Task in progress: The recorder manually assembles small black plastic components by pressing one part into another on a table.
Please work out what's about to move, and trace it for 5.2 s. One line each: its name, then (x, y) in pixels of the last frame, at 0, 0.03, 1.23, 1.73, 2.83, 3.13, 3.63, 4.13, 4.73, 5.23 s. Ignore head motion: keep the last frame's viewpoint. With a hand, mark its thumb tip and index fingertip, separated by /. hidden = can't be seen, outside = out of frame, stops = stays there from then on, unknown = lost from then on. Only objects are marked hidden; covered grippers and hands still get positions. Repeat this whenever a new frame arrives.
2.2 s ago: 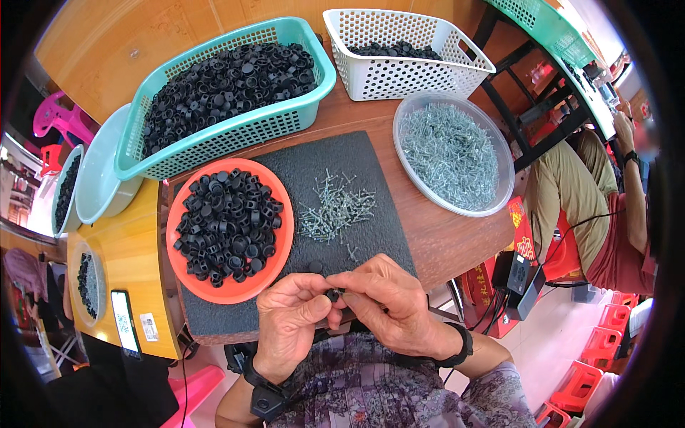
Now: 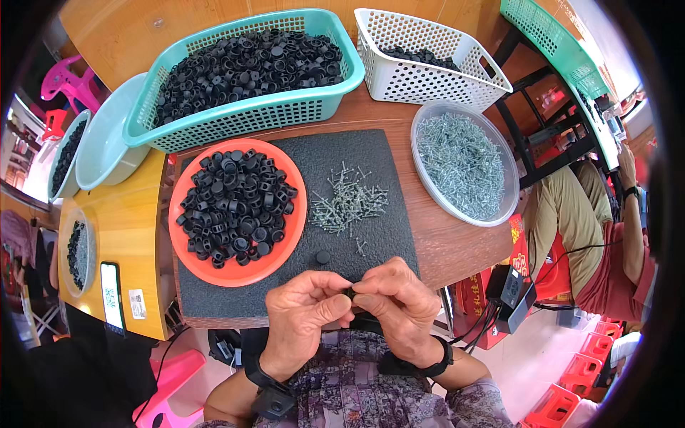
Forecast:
round black plastic cap: (322, 257) (322, 257) (322, 257) (335, 270) (346, 284) (345, 285) (344, 291) (346, 294) (347, 294) (352, 291)
small black plastic insert: (348, 293) (348, 294) (306, 295) (310, 294) (332, 292) (332, 291) (337, 294) hidden hidden (344, 297)
small silver screw: hidden hidden (314, 294) (318, 292) (340, 289) (338, 289) hidden hidden hidden hidden
left hand: (347, 298)/(342, 284) (347, 298)/(341, 285) (305, 299)/(304, 286) (305, 300)/(307, 283) (334, 300)/(326, 284) (334, 299)/(325, 284) (337, 302)/(326, 287) (343, 306)/(333, 278) (349, 308)/(339, 280) (351, 307)/(338, 284)
right hand: (357, 300)/(361, 287) (357, 299)/(360, 287) (341, 280)/(339, 256) (338, 286)/(336, 259) (359, 287)/(346, 267) (356, 289)/(345, 266) (351, 298)/(348, 273) (354, 301)/(352, 280) (357, 300)/(356, 283) (365, 294)/(360, 278)

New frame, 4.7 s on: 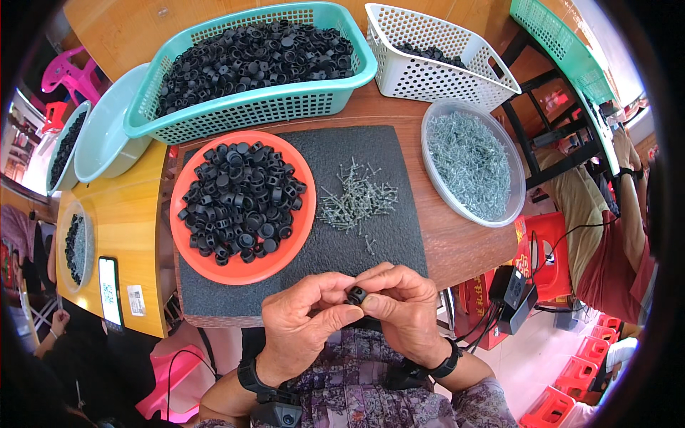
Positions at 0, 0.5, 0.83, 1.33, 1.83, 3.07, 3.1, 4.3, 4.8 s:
left hand: (359, 310)/(348, 281) (360, 309)/(347, 286) (356, 307)/(346, 293) (355, 307)/(343, 291) (358, 307)/(345, 282) (365, 315)/(352, 283) (365, 314)/(351, 282) (374, 310)/(363, 280) (376, 313)/(364, 285)
right hand: (366, 302)/(366, 284) (374, 296)/(370, 279) (378, 291)/(368, 277) (377, 292)/(367, 278) (372, 295)/(369, 281) (381, 302)/(378, 287) (380, 301)/(378, 287) (382, 296)/(380, 287) (384, 295)/(380, 290)

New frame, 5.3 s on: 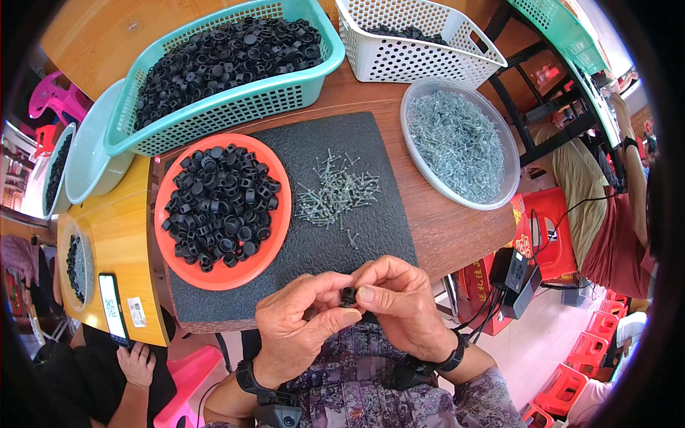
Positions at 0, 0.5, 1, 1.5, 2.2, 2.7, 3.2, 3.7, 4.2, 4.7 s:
left hand: (359, 312)/(347, 281) (360, 311)/(347, 280) (360, 312)/(348, 281) (363, 311)/(354, 282) (363, 304)/(357, 277) (365, 301)/(358, 275) (368, 302)/(360, 274) (365, 304)/(355, 277) (371, 307)/(355, 277) (360, 304)/(343, 278)

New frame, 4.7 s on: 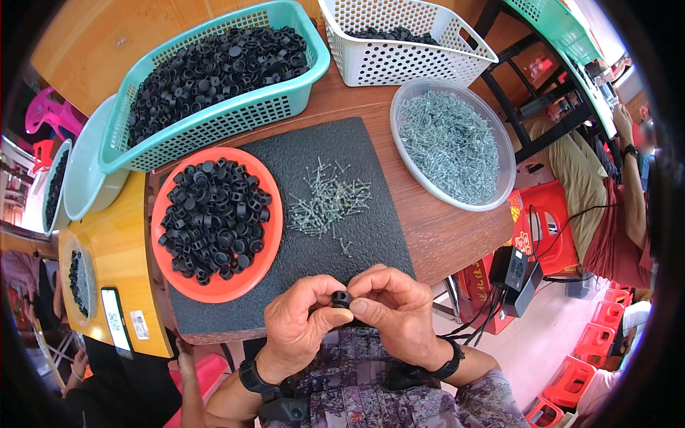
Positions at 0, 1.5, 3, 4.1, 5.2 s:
left hand: (355, 312)/(337, 286) (334, 309)/(340, 295) (235, 273)/(226, 256) (199, 283)/(193, 276) (265, 291)/(268, 273)
right hand: (357, 304)/(353, 289) (337, 323)/(330, 286) (283, 253)/(272, 236) (267, 264)/(247, 250) (288, 302)/(279, 278)

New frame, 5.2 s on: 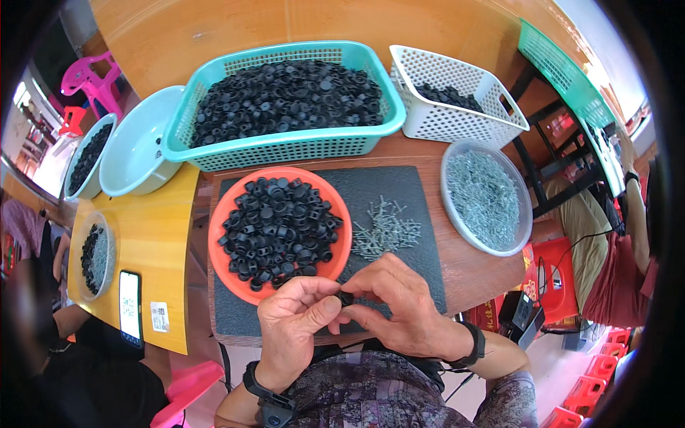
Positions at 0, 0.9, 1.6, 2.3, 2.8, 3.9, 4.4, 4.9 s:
round black plastic cap: (346, 299) (375, 298) hidden hidden hidden hidden hidden (357, 291)
small black plastic insert: (338, 297) (362, 299) (364, 319) (376, 312) (383, 307) (371, 311) (361, 313) (362, 310)
left hand: (336, 300)/(334, 286) (360, 307)/(355, 295) (351, 315)/(361, 308) (351, 300)/(358, 284) (370, 307)/(378, 300) (365, 308)/(368, 304) (362, 315)/(359, 307) (362, 313)/(359, 308)
right hand: (351, 313)/(352, 290) (379, 306)/(380, 293) (380, 306)/(383, 287) (383, 302)/(390, 285) (383, 318)/(393, 297) (377, 322)/(384, 309) (387, 325)/(388, 307) (397, 281)/(402, 279)

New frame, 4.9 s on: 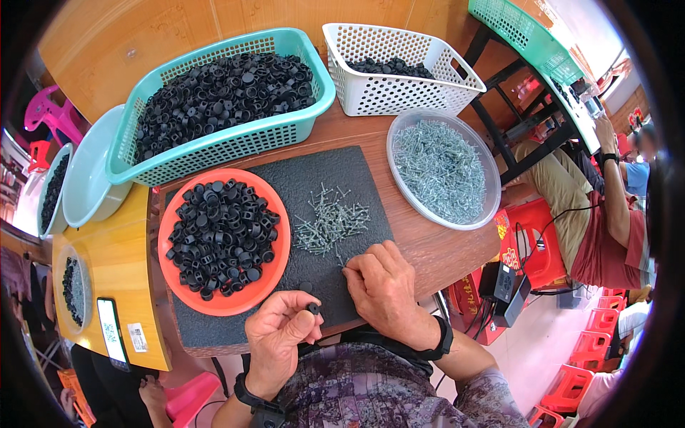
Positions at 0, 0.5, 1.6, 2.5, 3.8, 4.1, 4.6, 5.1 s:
round black plastic cap: (306, 287) (306, 287) (306, 287) (306, 287) (306, 287) (312, 290) (332, 307) (329, 309)
small black plastic insert: (312, 308) (311, 305) (314, 316) (309, 314) (281, 319) (288, 318) (310, 319) (315, 316)
small silver screw: (342, 263) (321, 306) (321, 317) hidden (288, 318) (294, 319) (314, 321) (321, 314)
left hand: (310, 312)/(312, 305) (308, 312)/(310, 296) (316, 323)/(312, 306) (311, 321)/(308, 306) (279, 325)/(276, 309) (284, 323)/(286, 308) (310, 326)/(303, 309) (317, 324)/(311, 308)
right hand: (352, 271)/(356, 268) (336, 309)/(340, 302) (331, 320)/(333, 314) (323, 318)/(325, 311) (321, 303)/(318, 280) (319, 298)/(314, 280) (344, 311)/(327, 294) (343, 314)/(328, 296)

